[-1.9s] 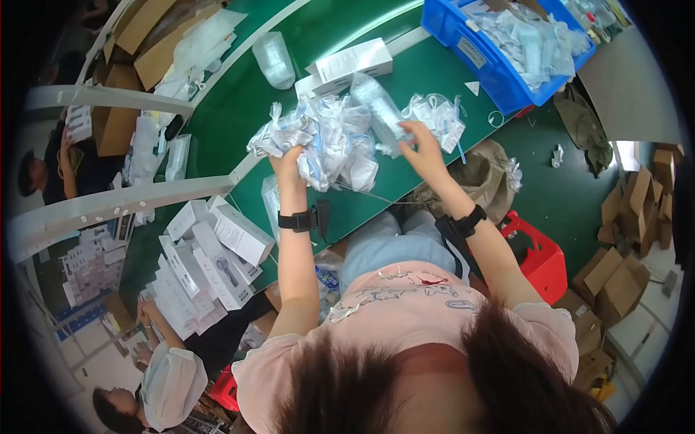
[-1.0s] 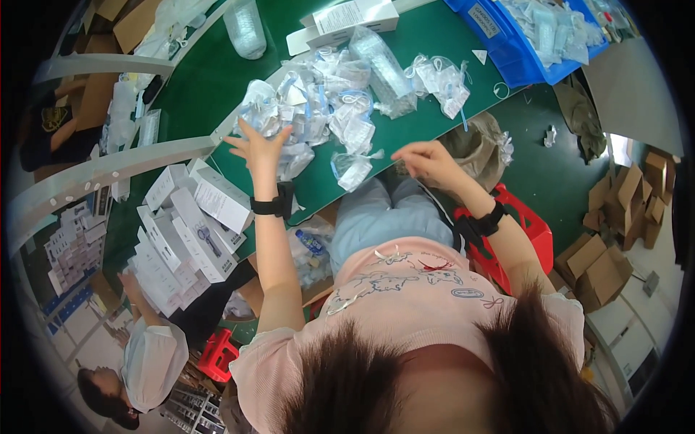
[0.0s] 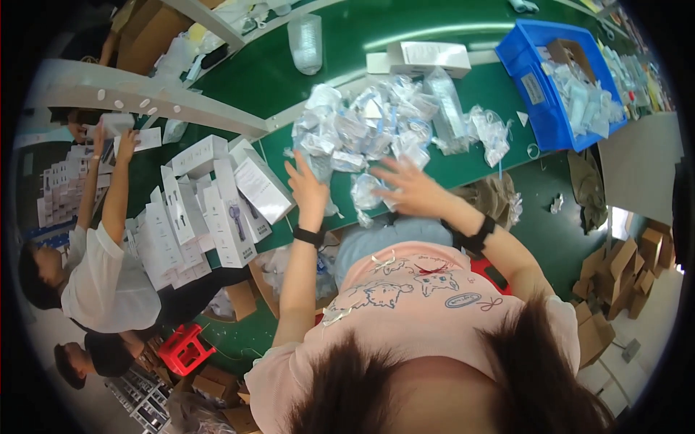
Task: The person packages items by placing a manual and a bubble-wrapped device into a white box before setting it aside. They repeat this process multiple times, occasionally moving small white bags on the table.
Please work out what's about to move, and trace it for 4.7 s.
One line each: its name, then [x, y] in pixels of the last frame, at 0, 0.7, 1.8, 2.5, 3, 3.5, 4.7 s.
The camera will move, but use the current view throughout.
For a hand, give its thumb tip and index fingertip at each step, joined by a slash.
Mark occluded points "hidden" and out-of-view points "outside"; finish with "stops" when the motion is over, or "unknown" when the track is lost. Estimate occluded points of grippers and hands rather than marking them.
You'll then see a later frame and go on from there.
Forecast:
white product box: [426, 59] [426, 59] [423, 6] [203, 222] [277, 129] [289, 115] [280, 118]
bubble-wrapped device: [318, 179] [318, 179] [318, 179] [310, 180] [336, 76] [301, 120] [306, 112]
bunch of small white bags: [367, 122] [392, 125] [393, 118] stops
small white accessory bag: hidden [341, 166] [341, 166] [341, 166] [341, 166] [341, 166] [337, 126]
left hand: [321, 182]/[294, 153] [330, 136]/[307, 115] [289, 173]/[252, 165] [227, 244]/[179, 241] [310, 151]/[273, 137] [316, 138]/[283, 132] [307, 146]/[302, 122]
right hand: [400, 201]/[377, 189] [357, 145]/[334, 125] [445, 45]/outside [293, 184]/[286, 147] [359, 45]/[356, 30] [331, 108]/[328, 86] [348, 122]/[325, 110]

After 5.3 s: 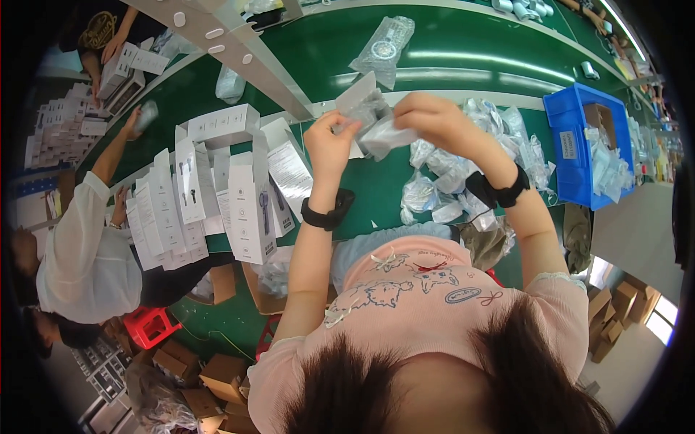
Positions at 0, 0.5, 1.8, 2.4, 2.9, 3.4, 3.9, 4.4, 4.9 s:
white product box: [366, 114] [367, 112] [385, 17] stops
white product box: [251, 206] [251, 206] [276, 217] [371, 134] [383, 131] [366, 145] [353, 124] [364, 126] [360, 129]
bubble-wrapped device: hidden hidden [300, 170] [418, 124] [463, 94] [412, 98] [362, 128] [372, 129] hidden
small white accessory bag: [387, 136] [373, 120] hidden hidden hidden hidden hidden hidden hidden
small white accessory bag: hidden hidden hidden hidden hidden hidden [429, 138] [421, 144] [374, 126]
left hand: [357, 127]/[345, 124] [360, 121]/[352, 117] [293, 216]/[238, 210] [384, 177]/[327, 136] [389, 163]/[371, 128] [389, 154]/[350, 147] [388, 143]/[344, 143] [374, 152]/[351, 130] [346, 129]/[340, 125]
right hand: [417, 125]/[405, 116] [403, 164]/[389, 150] [333, 169]/[305, 136] [417, 154]/[412, 101] [470, 98]/[466, 70] [415, 76]/[452, 70] [373, 135]/[378, 106] [422, 133]/[417, 120] [392, 116]/[380, 112]

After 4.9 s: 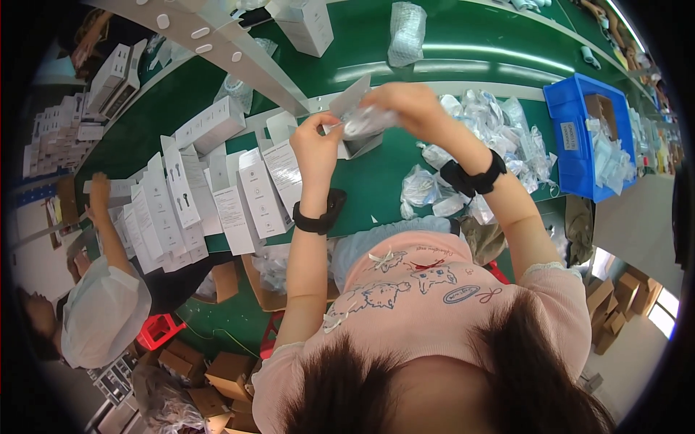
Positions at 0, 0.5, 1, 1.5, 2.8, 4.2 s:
white product box: [354, 125] [353, 119] [354, 117] [357, 121] [287, 21] [287, 21]
white product box: [283, 168] [283, 168] [283, 168] [290, 167] [321, 163] [350, 133]
bubble-wrapped device: [406, 34] [406, 34] [406, 34] [406, 34] [323, 44] [355, 128]
small white accessory bag: [367, 122] [355, 141] [360, 125] [366, 124] [396, 10] hidden
left hand: [339, 126]/[334, 121] [345, 127]/[337, 123] [346, 126]/[337, 122] [311, 175]/[287, 156] [341, 190]/[306, 162] [375, 154]/[333, 143]
right hand: [385, 111]/[373, 107] [377, 141]/[361, 131] [368, 166]/[374, 152] [370, 149]/[378, 86] [322, 41]/[334, 14] [379, 128]/[372, 102]

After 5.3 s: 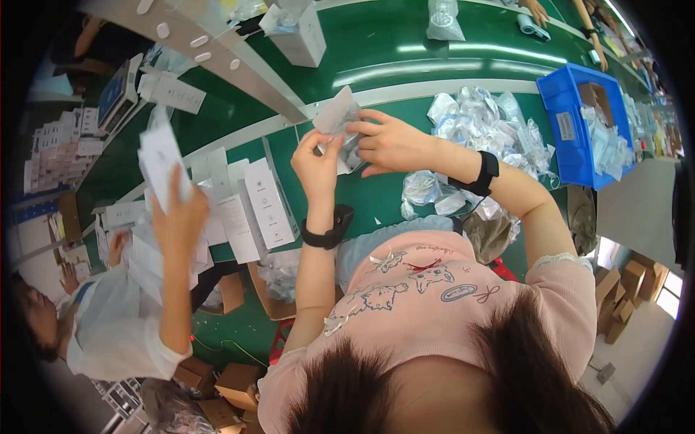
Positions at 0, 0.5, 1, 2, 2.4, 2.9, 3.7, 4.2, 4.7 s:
white product box: [342, 136] [376, 61] [212, 87] stops
white product box: [268, 204] [273, 197] [335, 196] [358, 101] [346, 102] [369, 144] [381, 136] [382, 120] [383, 119]
bubble-wrapped device: [443, 18] [443, 18] [426, 21] [407, 114] [400, 114] [407, 145] [402, 95] [378, 128] [379, 126]
small white accessory bag: [352, 141] [390, 46] [337, 21] [337, 21] [337, 21] [337, 21] hidden hidden hidden
small white accessory bag: hidden hidden hidden hidden hidden hidden hidden [445, 108] [435, 89]
left hand: [339, 140]/[329, 138] [291, 204]/[279, 175] [337, 191]/[310, 161] [374, 146]/[334, 119] [348, 103]/[318, 104] [370, 145]/[350, 125] [402, 148]/[358, 130] [394, 155]/[357, 138] [378, 141]/[370, 135]
right hand: [374, 164]/[357, 150] [374, 84]/[391, 33] [415, 46]/[421, 10] [416, 107]/[416, 77] [406, 101]/[399, 77] [412, 132]/[391, 105] [407, 98]/[447, 76] [445, 100]/[442, 83] [449, 86]/[452, 75]

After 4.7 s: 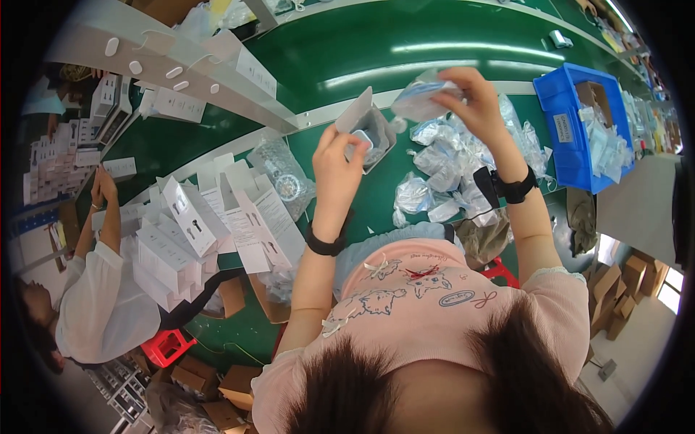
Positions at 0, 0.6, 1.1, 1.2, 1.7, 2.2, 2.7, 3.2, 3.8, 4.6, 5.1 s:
white product box: [366, 136] [360, 128] [353, 136] [358, 134] [330, 15] [306, 23] stops
white product box: [274, 228] [274, 228] [274, 228] [274, 228] [264, 205] [242, 268] [324, 180] [336, 107] [349, 124] [396, 118] [381, 115]
bubble-wrapped device: [282, 176] [282, 176] [282, 176] [282, 176] [282, 176] [283, 180] [413, 87] [344, 101] [353, 115] [399, 115] [383, 115]
bubble-wrapped device: hidden [426, 27] [426, 27] [426, 27] [426, 27] [426, 27] [426, 27] [426, 27] [390, 37] [533, 125] [533, 125]
small white accessory bag: [421, 99] [368, 148] [359, 138] [370, 137] outside hidden hidden hidden hidden hidden hidden
small white accessory bag: hidden hidden hidden hidden hidden hidden hidden hidden hidden [474, 101] [473, 77]
left hand: [364, 154]/[356, 149] [355, 143]/[347, 143] [348, 144]/[338, 139] [332, 150]/[311, 138] [294, 222]/[242, 212] [270, 273]/[220, 284] [346, 198]/[300, 170] [365, 134]/[316, 127] [356, 152]/[319, 146] [382, 151]/[365, 123] [364, 134]/[359, 128]
right hand: [437, 95]/[439, 83] [395, 148]/[381, 145] [385, 171]/[359, 149] [382, 169]/[367, 125] [345, 26]/outside [273, 175]/[281, 146] [416, 76]/[426, 46] [356, 107]/[349, 82] [386, 54]/[381, 33] [479, 102]/[481, 89] [463, 97]/[459, 67]

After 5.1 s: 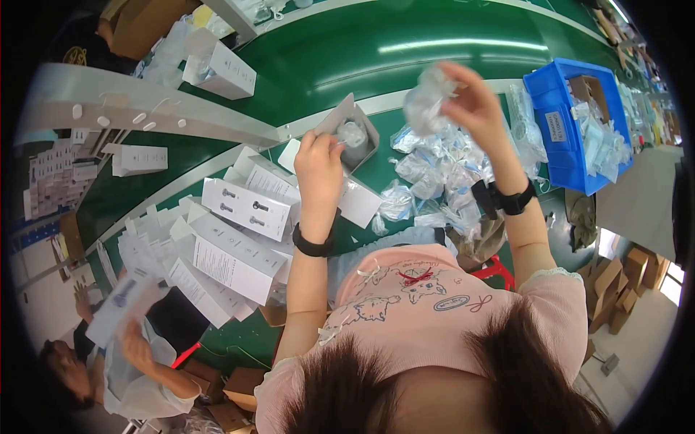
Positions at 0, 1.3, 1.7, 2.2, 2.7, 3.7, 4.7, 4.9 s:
white product box: [347, 136] [340, 73] [337, 17] stops
white product box: [354, 200] [336, 186] [347, 181] [343, 163] [351, 141] [353, 133] stops
bubble-wrapped device: hidden [431, 23] [431, 23] [417, 28] [390, 68] [349, 148] [344, 145] hidden
small white accessory bag: [428, 101] [341, 62] [338, 12] [338, 12] [338, 12] [338, 12] hidden hidden
small white accessory bag: hidden hidden hidden hidden hidden [439, 92] [403, 120] [360, 147]
left hand: [339, 148]/[334, 144] [360, 201]/[339, 181] [347, 180]/[319, 158] [351, 164]/[312, 144] [375, 156]/[335, 144] [367, 160]/[348, 141] [353, 148]/[345, 139] [346, 147]/[339, 141]
right hand: [438, 108]/[432, 76] [350, 98]/[358, 34] [383, 40]/[390, 2] [410, 29]/[412, 1] [377, 84]/[415, 51] [440, 104]/[429, 93] [422, 118]/[412, 111] [391, 138]/[382, 136]

